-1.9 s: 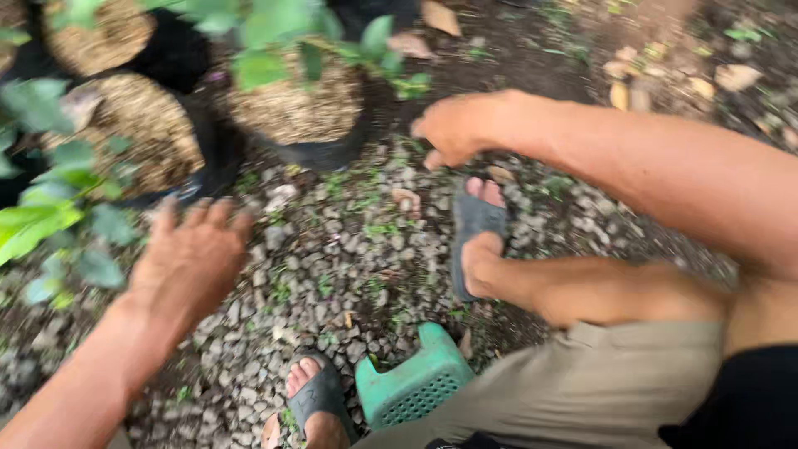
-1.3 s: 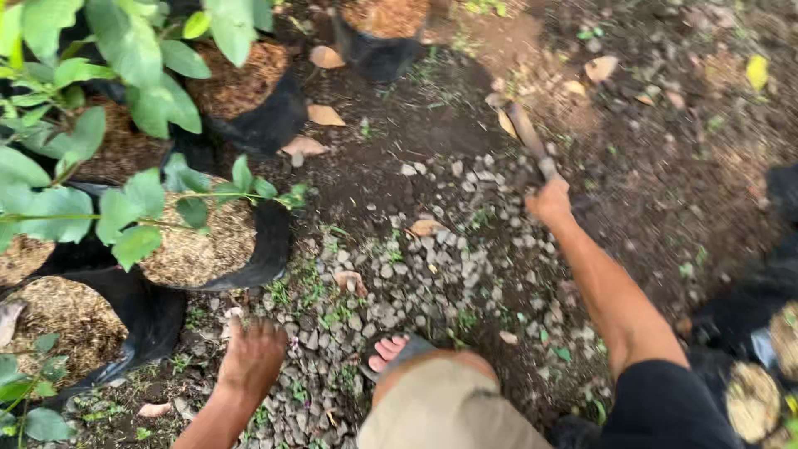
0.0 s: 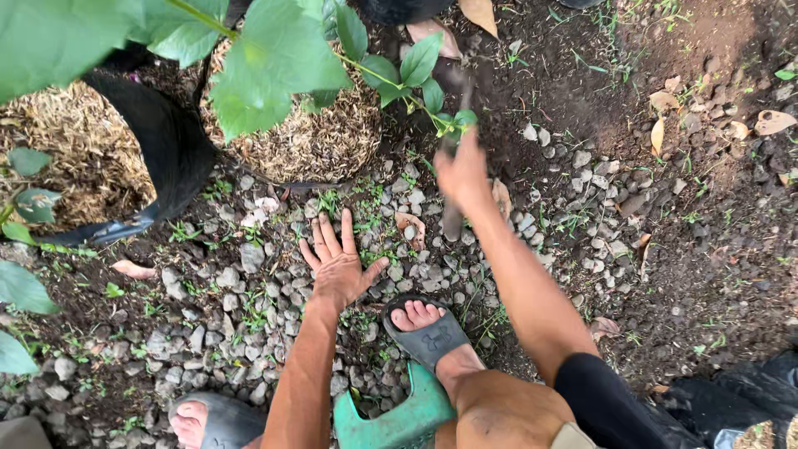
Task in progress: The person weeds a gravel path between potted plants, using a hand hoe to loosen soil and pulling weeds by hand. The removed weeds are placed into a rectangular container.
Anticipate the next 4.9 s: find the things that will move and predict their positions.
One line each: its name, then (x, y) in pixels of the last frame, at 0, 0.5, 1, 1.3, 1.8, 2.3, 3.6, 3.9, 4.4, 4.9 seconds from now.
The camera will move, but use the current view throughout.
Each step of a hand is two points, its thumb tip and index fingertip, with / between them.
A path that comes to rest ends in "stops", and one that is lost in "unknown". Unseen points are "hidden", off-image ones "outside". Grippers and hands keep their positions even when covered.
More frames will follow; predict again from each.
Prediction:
small hand hoe with wooden handle: (459, 150) (410, 235) (450, 214) (444, 181) (444, 181) (444, 181) (350, 275) (307, 250) (231, 334) (243, 242)
black grow bag with dark green leafy plant: (297, 125) (297, 125) (297, 125) (300, 127) (320, 116) (330, 93) (312, 86) stops
left hand: (388, 259)/(342, 209) (359, 263)/(330, 215) (241, 188)/(213, 159) (226, 118)/(210, 90) (226, 81)/(216, 55) (333, 205)/(318, 183) (251, 261)/(248, 263) (249, 261)/(243, 262) (252, 234)/(241, 231) (279, 247)/(279, 251)
right hand: (446, 164)/(463, 132) (416, 250)/(427, 207) (443, 246)/(449, 206) (384, 138)/(381, 146) (422, 112)/(417, 106) (409, 108)/(410, 102) (375, 274)/(380, 283) (341, 247)/(354, 252) (335, 257)/(349, 224) (297, 181)/(324, 182)

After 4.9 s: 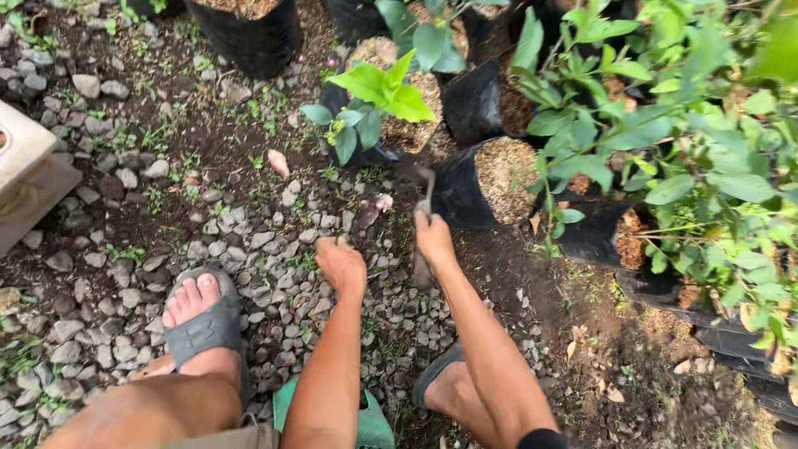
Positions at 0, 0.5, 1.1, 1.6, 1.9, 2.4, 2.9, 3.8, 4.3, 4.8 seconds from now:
small hand hoe with wooden handle: (424, 215) (394, 260) (419, 274) (412, 285) stops
small tuft of green weeds: hidden hidden hidden hidden hidden (419, 245) (381, 219) (356, 239) (380, 210) outside
left hand: (340, 242)/(334, 245) (334, 239)/(326, 244) (344, 244)/(337, 247) (358, 249)/(335, 229) (366, 263)/(326, 227) (361, 266)/(319, 230) (360, 266)/(317, 232) (356, 259)/(342, 226) (372, 211)/(371, 204) outside
right hand: (414, 215)/(414, 229) (392, 264)/(397, 266) (414, 285)/(427, 283) (428, 266)/(450, 255) (417, 240)/(433, 234) (413, 245)/(419, 245) (375, 211)/(376, 208) (358, 247)/(358, 239) (382, 212)/(375, 195) (336, 192)/(357, 157)

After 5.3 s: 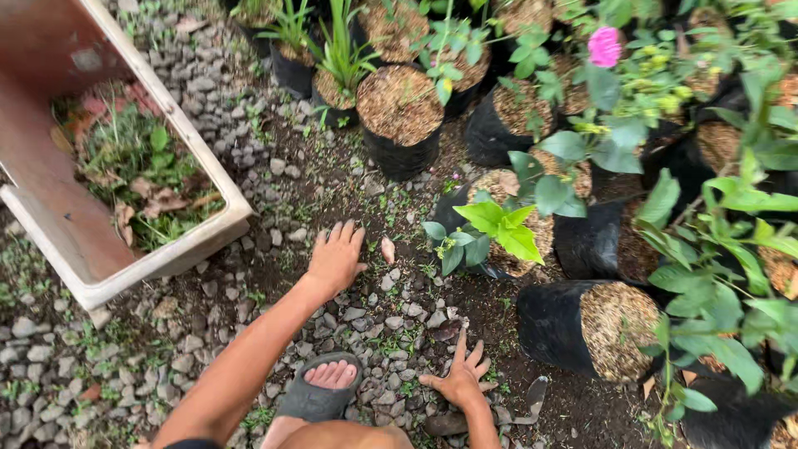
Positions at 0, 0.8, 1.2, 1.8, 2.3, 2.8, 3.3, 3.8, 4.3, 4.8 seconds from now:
small hand hoe with wooden handle: (499, 418) (499, 418) (499, 418) (499, 418) (499, 418) (499, 418) (499, 418) (499, 418) (486, 441) (407, 271)
handful of green weeds: hidden hidden hidden (294, 102) (356, 91) (359, 92) (360, 96) (146, 137) hidden hidden
left hand: (364, 261)/(358, 228) (333, 104)/(333, 96) (345, 95)/(337, 93) (314, 117)/(317, 107) (353, 107)/(353, 85) (359, 100)/(364, 99) (354, 96)/(364, 91) (177, 167)/(159, 160) (375, 210)/(364, 184) (336, 241)/(341, 227)
right hand: (420, 382)/(465, 331) (425, 399)/(472, 342) (427, 398)/(474, 346) (428, 397)/(475, 344) (430, 399)/(478, 347) (431, 399)/(478, 349) (430, 399)/(477, 345) (486, 383)/(520, 381) (496, 427)/(523, 441) (401, 299)/(430, 275)

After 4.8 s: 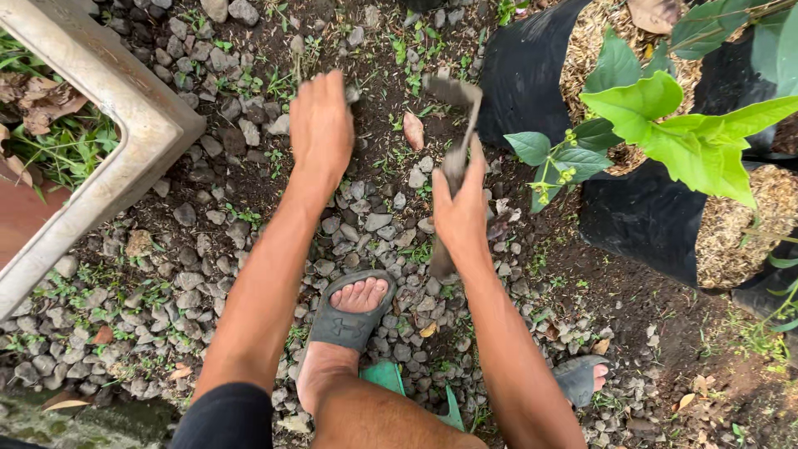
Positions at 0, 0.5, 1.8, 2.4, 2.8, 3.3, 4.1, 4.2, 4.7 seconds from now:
small hand hoe with wooden handle: (454, 168) (375, 182) (188, 177) (145, 180) (188, 136) (276, 137) (276, 137) (276, 137) (460, 192)
small grassy weed sprig: hidden hidden hidden hidden (314, 115) (301, 100) outside outside hidden
left hand: (333, 106)/(336, 84) (309, 165)/(266, 128) (317, 165)/(255, 122) (315, 169)/(246, 125) (315, 168)/(245, 123) (313, 171)/(244, 127) (312, 166)/(252, 124) stops
right hand: (433, 183)/(471, 147) (418, 177)/(450, 147) (352, 172)/(360, 117) (324, 173)/(322, 117) (358, 138)/(365, 104) (291, 132)/(296, 101) (349, 40)/outside (389, 121)/(435, 81) (483, 215)/(498, 190)

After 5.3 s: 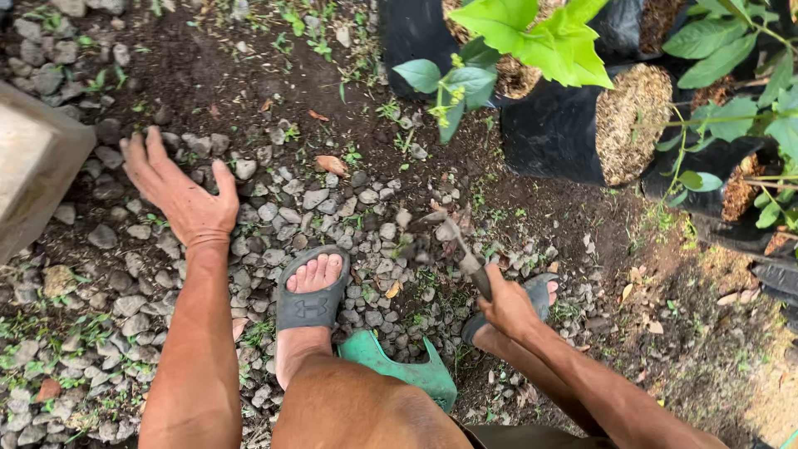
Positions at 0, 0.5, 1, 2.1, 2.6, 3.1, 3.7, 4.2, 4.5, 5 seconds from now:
small hand hoe with wooden handle: (471, 264) (497, 237) (499, 215) stops
black grow bag with lime-green topped plant: (468, 44) (468, 44) (468, 44) (468, 44) (468, 44) (468, 44) (468, 44) (468, 44) (484, 27) (453, 39)
small bunch of leafy weeds: hidden hidden hidden (389, 120) hidden hidden outside hidden hidden hidden
left hand: (217, 167)/(151, 134) (208, 177)/(148, 139) (212, 168)/(149, 138) (334, 153)/(341, 146) unknown
right hand: (483, 296)/(481, 274) (479, 278)/(495, 263) (460, 225)/(485, 196) (392, 134)/(397, 125) (381, 108)/(386, 104) (357, 64)/(355, 58) (187, 151)/(163, 138) (480, 126)/(466, 129) (491, 86)/(461, 74) (530, 222)/(532, 219)

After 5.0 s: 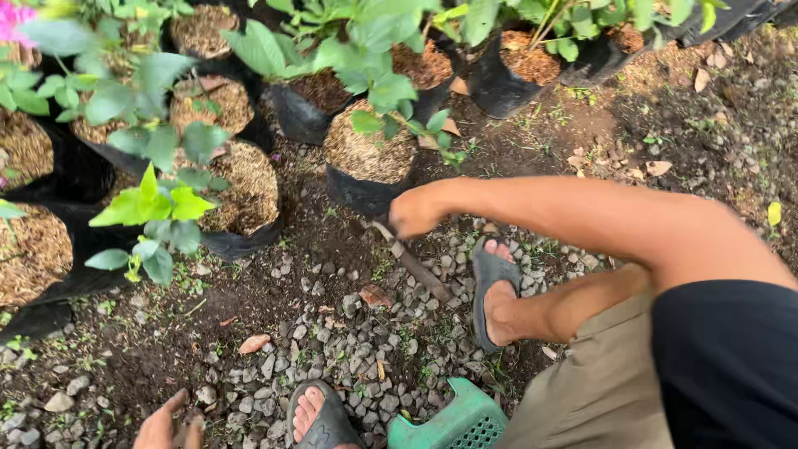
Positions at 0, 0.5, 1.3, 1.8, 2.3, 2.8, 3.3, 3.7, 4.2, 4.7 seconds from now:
small hand hoe with wooden handle: (404, 256) (390, 257) (448, 295) (502, 275) (531, 224) (563, 246) (563, 301) (634, 235) (558, 315) (615, 276)
left hand: (203, 410)/(180, 387) (293, 329)/(291, 302) (371, 293)/(327, 266) (369, 298)/(324, 268) (365, 302)/(321, 268) (355, 307)/(311, 273) (346, 305)/(306, 270) (443, 307)/(431, 271) (447, 326)/(433, 272) (445, 327)/(433, 271)
right hand: (404, 236)/(412, 230) (403, 278)/(408, 253) (461, 306)/(454, 272) (508, 285)/(497, 256) (533, 244)/(535, 216) (548, 274)/(562, 247) (570, 318)/(580, 290) (622, 240)/(642, 235) (570, 331)/(581, 307) (606, 295)/(629, 284)

